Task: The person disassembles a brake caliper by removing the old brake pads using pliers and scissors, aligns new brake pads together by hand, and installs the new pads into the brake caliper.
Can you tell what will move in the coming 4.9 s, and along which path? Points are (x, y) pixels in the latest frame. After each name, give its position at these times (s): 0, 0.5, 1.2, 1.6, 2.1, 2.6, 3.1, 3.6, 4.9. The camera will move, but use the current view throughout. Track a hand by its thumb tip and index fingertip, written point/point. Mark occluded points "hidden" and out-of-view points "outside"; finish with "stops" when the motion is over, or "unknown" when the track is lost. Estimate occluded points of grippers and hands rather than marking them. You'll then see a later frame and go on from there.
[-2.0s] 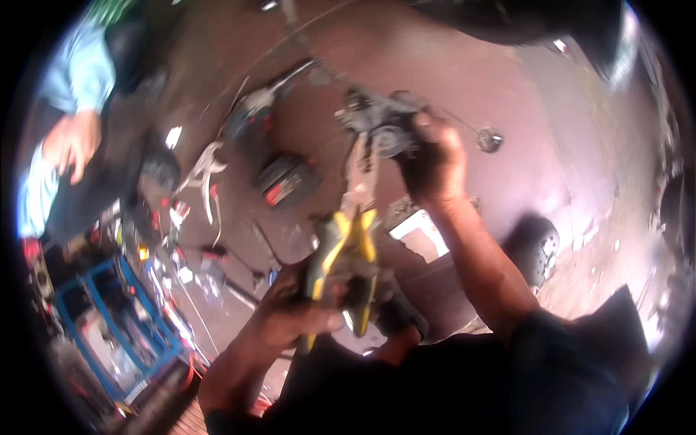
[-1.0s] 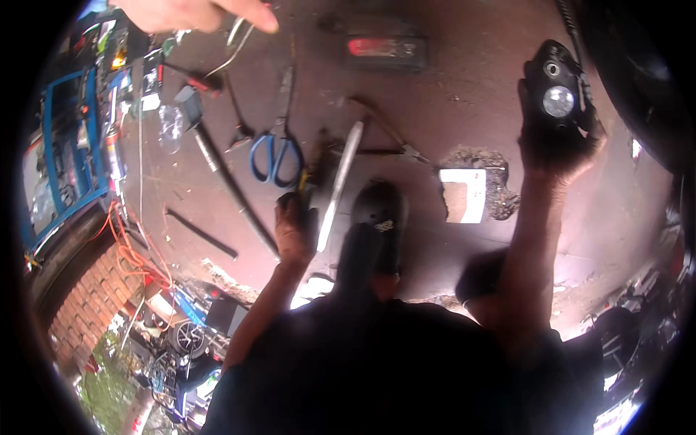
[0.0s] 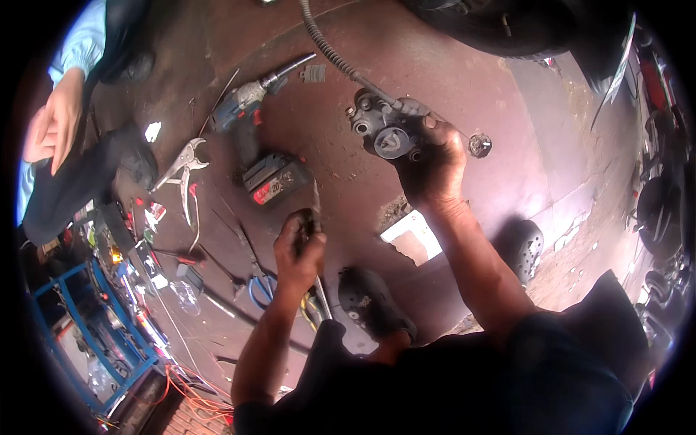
dark metal brake caliper: (386, 126) (373, 129) (375, 126) (394, 125) (358, 131) (379, 136) (356, 153) (346, 154) (345, 158)
brown handled pliers: (313, 214) (338, 207) (321, 188) (323, 239) stops
left hand: (325, 236)/(313, 215) (346, 274)/(324, 195) (319, 252)/(304, 164) (313, 234)/(298, 206) (325, 114)/(354, 104) (330, 166)/(341, 160) (334, 124)/(348, 129) (335, 135)/(329, 134) (344, 196)/(333, 164)
right hand: (432, 119)/(401, 101) (420, 120)/(388, 104) (421, 111)/(388, 103) (440, 99)/(404, 96) (360, 163)/(379, 112) (416, 120)/(393, 114) (396, 138)/(370, 127) (363, 99)/(327, 129) (364, 114)/(336, 133)

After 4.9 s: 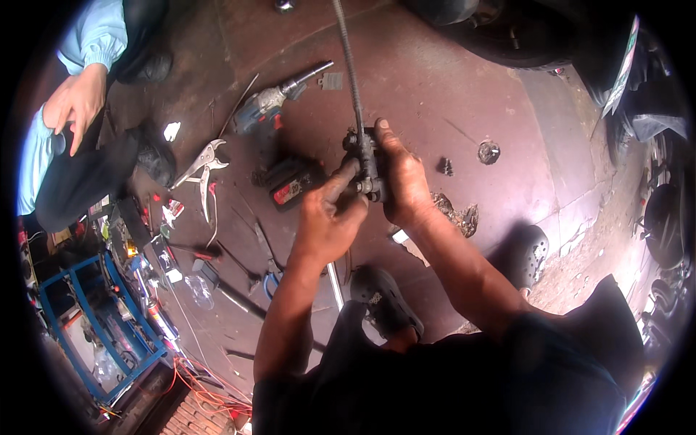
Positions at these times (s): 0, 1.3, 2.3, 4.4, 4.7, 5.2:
dark metal brake caliper: (367, 163) (335, 162) (340, 165) (354, 165) (352, 166) (345, 165)
purple brake pad: hidden (325, 160) (333, 163) (347, 162) (345, 165) (339, 164)
purple brake pad: hidden (340, 162) (346, 163) (362, 162) (361, 165) (354, 164)
metal pad retaining pin: hidden (358, 167) (370, 169) (383, 171) stops
left hand: (366, 199)/(356, 168) (299, 173)/(309, 169) (304, 176)/(313, 173) (321, 181)/(325, 169) (322, 178)/(323, 177) (315, 177)/(315, 181)
right hand: (385, 124)/(359, 140) (367, 173)/(368, 159) (379, 174)/(383, 164) (394, 157)/(395, 190) (381, 179)/(390, 169) (377, 181)/(393, 163)

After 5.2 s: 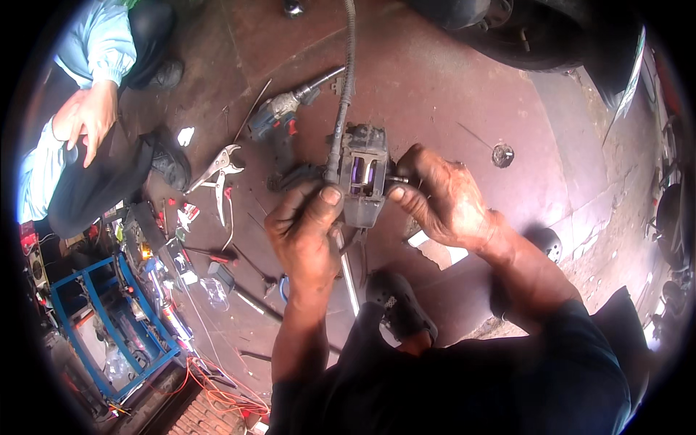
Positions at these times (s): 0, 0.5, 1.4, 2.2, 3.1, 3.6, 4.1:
dark metal brake caliper: (362, 175) (369, 179) (369, 174) (365, 175) (376, 136) (357, 147) (341, 134)
purple brake pad: (356, 173) (362, 176) (364, 170) (359, 175) (354, 205) stops
purple brake pad: (371, 174) (378, 178) (376, 171) (371, 177) (378, 135) (363, 134) (348, 134)
left hand: (332, 187)/(332, 190) (340, 192)/(342, 186) (348, 186)/(348, 185) (338, 180)/(340, 183) (396, 199)/(396, 187) (371, 165)/(371, 163) (345, 158)/(356, 164)
right hand: (394, 190)/(410, 171) (405, 187)/(413, 197) (398, 177)/(404, 190) (425, 138)/(406, 165) (381, 90)/(376, 103) (348, 122)/(357, 119) (350, 98)/(346, 107)

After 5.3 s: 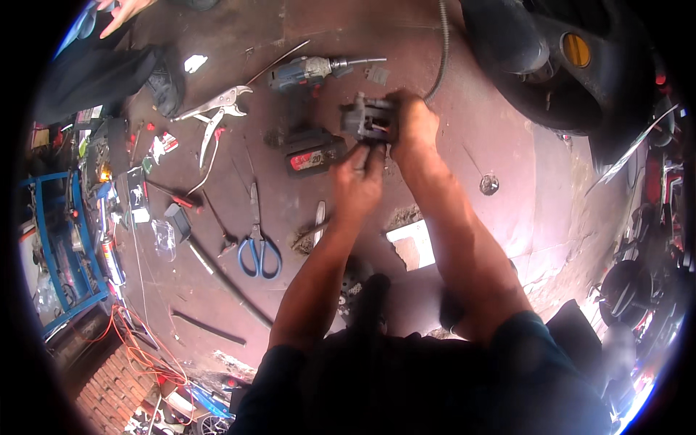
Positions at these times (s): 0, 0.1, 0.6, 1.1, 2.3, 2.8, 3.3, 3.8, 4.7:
dark metal brake caliper: (371, 119) (373, 117) (402, 119) (408, 119) (332, 120) (353, 108) (377, 106) (370, 102) (369, 108)
blue handled scissors: (258, 235) (258, 235) (258, 235) (259, 233) (320, 159) (331, 178) (333, 166) (339, 163) (348, 164)
left hand: (380, 149)/(381, 143) (384, 148)/(380, 143) (309, 263)/(289, 256) (271, 262)/(254, 253) (320, 190)/(281, 162) (332, 218)/(313, 180) (331, 200)/(310, 172) (341, 195)/(331, 171) (365, 205)/(353, 181)
right hand: (396, 89)/(392, 95) (392, 89)/(390, 94) (416, 85)/(409, 92) (422, 88)/(413, 93) (361, 72)/(349, 79) (390, 68)/(341, 58) (424, 66)/(382, 68) (401, 75)/(385, 72) (389, 79)/(378, 82)

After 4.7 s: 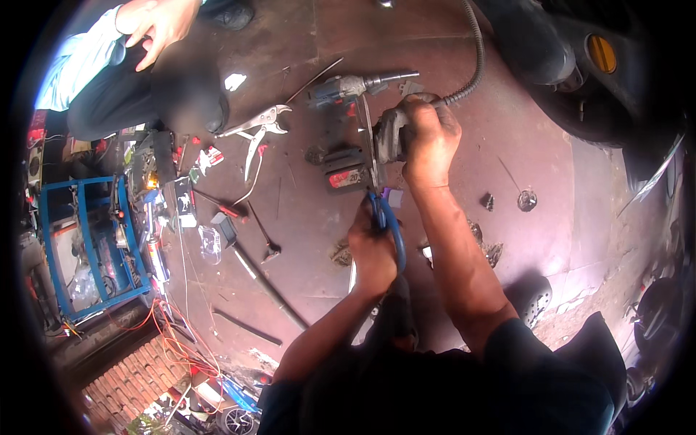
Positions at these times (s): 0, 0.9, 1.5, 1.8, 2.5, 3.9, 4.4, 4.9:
dark metal brake caliper: (396, 130) (400, 135) (396, 132) (425, 152) (420, 162) (424, 164) (404, 160) (422, 174)
blue handled scissors: (375, 187) (393, 191) (374, 186) (386, 194) (380, 215) (330, 243) stops
left hand: (397, 223)/(386, 200) (421, 222)/(419, 210) (382, 220)/(373, 198) (378, 229)/(372, 201) (376, 241)/(369, 218) (407, 178)/(395, 178) (377, 166)/(378, 182) (388, 177)/(385, 174)
right hand: (413, 101)/(404, 104) (413, 103)/(408, 107) (417, 96)/(408, 103) (441, 114)/(428, 121) (433, 123)/(419, 133) (434, 119)/(412, 137) (397, 128)/(395, 131) (436, 127)/(408, 141)

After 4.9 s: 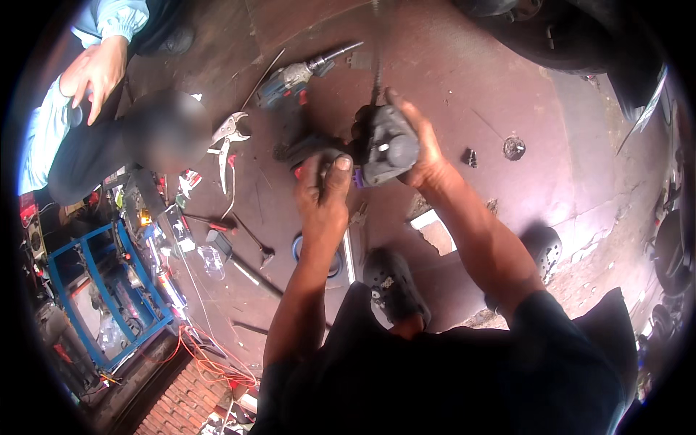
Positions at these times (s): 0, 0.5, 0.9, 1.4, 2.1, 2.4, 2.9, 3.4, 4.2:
dark metal brake caliper: (386, 145) (395, 143) (391, 147) (385, 145) (370, 141) (370, 142) (371, 143) (369, 142) (366, 143)
purple brake pad: (357, 176) (371, 167) (381, 160) (394, 151) (382, 150) (380, 154) (381, 155) (377, 154) (374, 153)
purple brake pad: hidden hidden (399, 147) (387, 144) (371, 146) (370, 149) (370, 149) (367, 148) (363, 148)
metal pad retaining pin: (383, 147) (422, 163) (413, 162) (405, 163) (392, 159) (397, 162) (391, 163) (390, 161) (386, 161)
left hand: (343, 158)/(344, 154) (389, 160)/(383, 135) (383, 168)/(367, 139) (372, 156)/(385, 136) (359, 158)/(365, 136) (359, 161)/(368, 136) (357, 162)/(364, 139) (352, 157)/(361, 137) (351, 158)/(362, 135)
right hand: (388, 91)/(364, 114) (462, 110)/(440, 116) (417, 163)/(422, 156) (408, 164)/(415, 159) (408, 148)/(395, 175) (392, 168)/(396, 170) (406, 152)/(404, 182) (398, 153)/(393, 177) (400, 154)/(389, 172)

